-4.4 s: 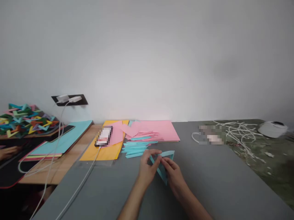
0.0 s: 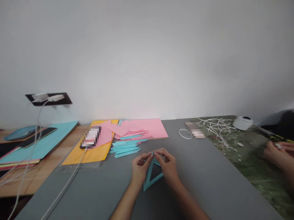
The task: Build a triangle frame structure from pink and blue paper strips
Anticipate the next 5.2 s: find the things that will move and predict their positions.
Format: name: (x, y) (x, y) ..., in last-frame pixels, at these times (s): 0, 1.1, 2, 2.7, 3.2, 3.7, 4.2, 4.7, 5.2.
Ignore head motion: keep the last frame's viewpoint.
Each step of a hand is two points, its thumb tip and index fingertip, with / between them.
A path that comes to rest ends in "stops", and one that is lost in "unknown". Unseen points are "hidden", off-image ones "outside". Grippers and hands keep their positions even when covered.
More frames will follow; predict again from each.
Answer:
blue paper pyramid frame: (153, 172) (152, 166) (155, 168) (155, 168) (153, 168) (150, 167) (156, 169) (160, 154) (163, 156)
left hand: (153, 157)/(151, 154) (151, 155)/(151, 151) (151, 160)/(153, 151) (152, 160)/(154, 151) (153, 158)/(154, 153) (149, 156)/(149, 150) (149, 155)/(149, 151) (147, 154)/(146, 151) (145, 154)/(145, 152)
right hand: (155, 154)/(153, 154) (155, 154)/(152, 152) (155, 154)/(154, 154) (154, 154)/(153, 154) (155, 155)/(153, 155) (152, 157)/(149, 152) (154, 156)/(151, 152) (150, 158)/(149, 156) (149, 157)/(148, 159)

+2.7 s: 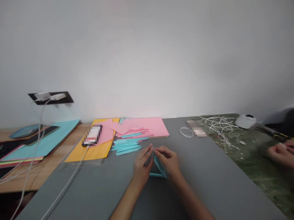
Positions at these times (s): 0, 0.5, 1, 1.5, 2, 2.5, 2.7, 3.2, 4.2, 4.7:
blue paper pyramid frame: (156, 166) (153, 166) (151, 165) (156, 167) (161, 152) (164, 154) (165, 155) (156, 161) (152, 163) (152, 164)
left hand: (153, 158)/(155, 149) (154, 156)/(155, 151) (150, 154)/(150, 148) (150, 153)/(150, 149) (148, 152)/(146, 149) (146, 152)/(146, 150) (149, 152)/(148, 149) (152, 152)/(155, 153) (152, 152)/(154, 158) (153, 153)/(154, 158)
right hand: (155, 152)/(154, 152) (155, 153)/(154, 153) (153, 155)/(150, 150) (155, 154)/(152, 149) (151, 156)/(149, 154) (150, 155)/(149, 157) (151, 153)/(151, 154) (155, 151)/(155, 156) (154, 153)/(156, 161) (153, 153)/(155, 159)

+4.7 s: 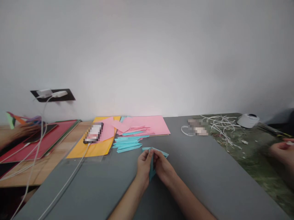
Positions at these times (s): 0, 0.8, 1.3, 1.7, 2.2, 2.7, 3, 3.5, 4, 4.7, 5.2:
left hand: (154, 150)/(154, 155) (154, 151)/(154, 155) (155, 152)/(155, 156) (154, 152)/(154, 155) (149, 147)/(150, 150) (153, 150)/(154, 151) (156, 152)/(156, 154) (153, 152)/(154, 147) (154, 153)/(155, 149) stops
right hand: (154, 150)/(155, 156) (155, 150)/(156, 154) (155, 151)/(155, 155) (154, 151)/(154, 153) (158, 148)/(157, 146) (156, 150)/(154, 149) (157, 149)/(156, 149) (156, 150)/(154, 148) (157, 150)/(155, 149) (157, 150)/(155, 151) (157, 151)/(156, 152)

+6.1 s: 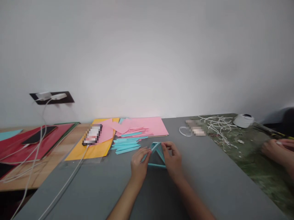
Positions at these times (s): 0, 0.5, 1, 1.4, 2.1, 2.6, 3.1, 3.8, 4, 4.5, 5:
blue paper pyramid frame: (156, 156) (153, 162) (152, 161) (151, 162) (152, 163) (153, 164) (152, 161) (152, 160) (152, 161) (151, 165) (152, 166)
left hand: (151, 154)/(152, 151) (150, 151)/(151, 147) (146, 149)/(147, 148) (146, 151)/(151, 147) (149, 151)/(153, 149) (150, 152)/(153, 148) (146, 149)/(147, 146) (145, 147)/(146, 146) (148, 147)/(152, 153) (151, 150)/(154, 152) (154, 152)/(152, 153)
right hand: (164, 145)/(162, 146) (159, 147)/(156, 146) (153, 149)/(149, 156) (152, 152)/(148, 153) (152, 152)/(150, 155) (152, 151)/(149, 154) (153, 153)/(150, 155) (157, 148)/(155, 145) (155, 150)/(153, 145) (155, 150)/(152, 149) (156, 151)/(154, 150)

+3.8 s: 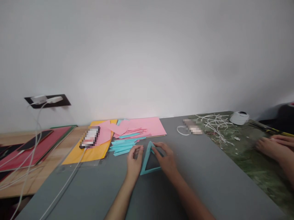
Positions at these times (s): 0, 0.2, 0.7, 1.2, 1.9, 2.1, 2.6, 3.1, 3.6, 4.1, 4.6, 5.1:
blue paper pyramid frame: (150, 160) (150, 162) (149, 165) (150, 167) (150, 167) (150, 168) (151, 166) (150, 168) (150, 168) (153, 166) (151, 163) (151, 167)
left hand: (143, 148)/(144, 147) (146, 148)/(150, 153) (149, 151)/(151, 153) (151, 152)/(150, 154) (150, 152)/(148, 150) (150, 152)/(149, 150) (150, 151)/(149, 149) (150, 152)/(150, 149) (151, 152)/(150, 150) (150, 153)/(149, 148) (150, 153)/(149, 149) (149, 153)/(151, 153)
right hand: (154, 148)/(152, 145) (153, 150)/(151, 146) (152, 151)/(150, 150) (153, 151)/(152, 151) (152, 152)/(150, 153) (152, 151)/(150, 152) (153, 150)/(150, 149) (153, 151)/(151, 151) stops

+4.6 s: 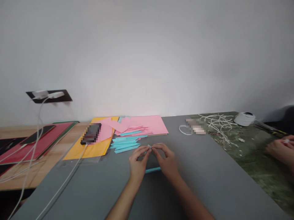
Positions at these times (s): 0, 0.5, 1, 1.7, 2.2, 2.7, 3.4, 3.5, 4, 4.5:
blue paper pyramid frame: (152, 161) (152, 166) (151, 158) (144, 139) (144, 138) (147, 151) (139, 173) stops
left hand: (151, 152)/(150, 148) (151, 152)/(152, 151) (149, 152)/(151, 149) (135, 144)/(130, 136) (137, 144)/(135, 137) (123, 152)/(124, 147) (121, 156)/(125, 153) (122, 154)/(125, 153) (129, 147)/(131, 136) (129, 137)/(129, 132)
right hand: (154, 149)/(153, 149) (154, 150)/(153, 151) (155, 149)/(153, 149) (165, 143)/(163, 141) (158, 145)/(156, 142) (162, 156)/(160, 152) (152, 138)/(149, 135) (148, 136)/(145, 133) (148, 135)/(147, 133) (154, 132)/(155, 131)

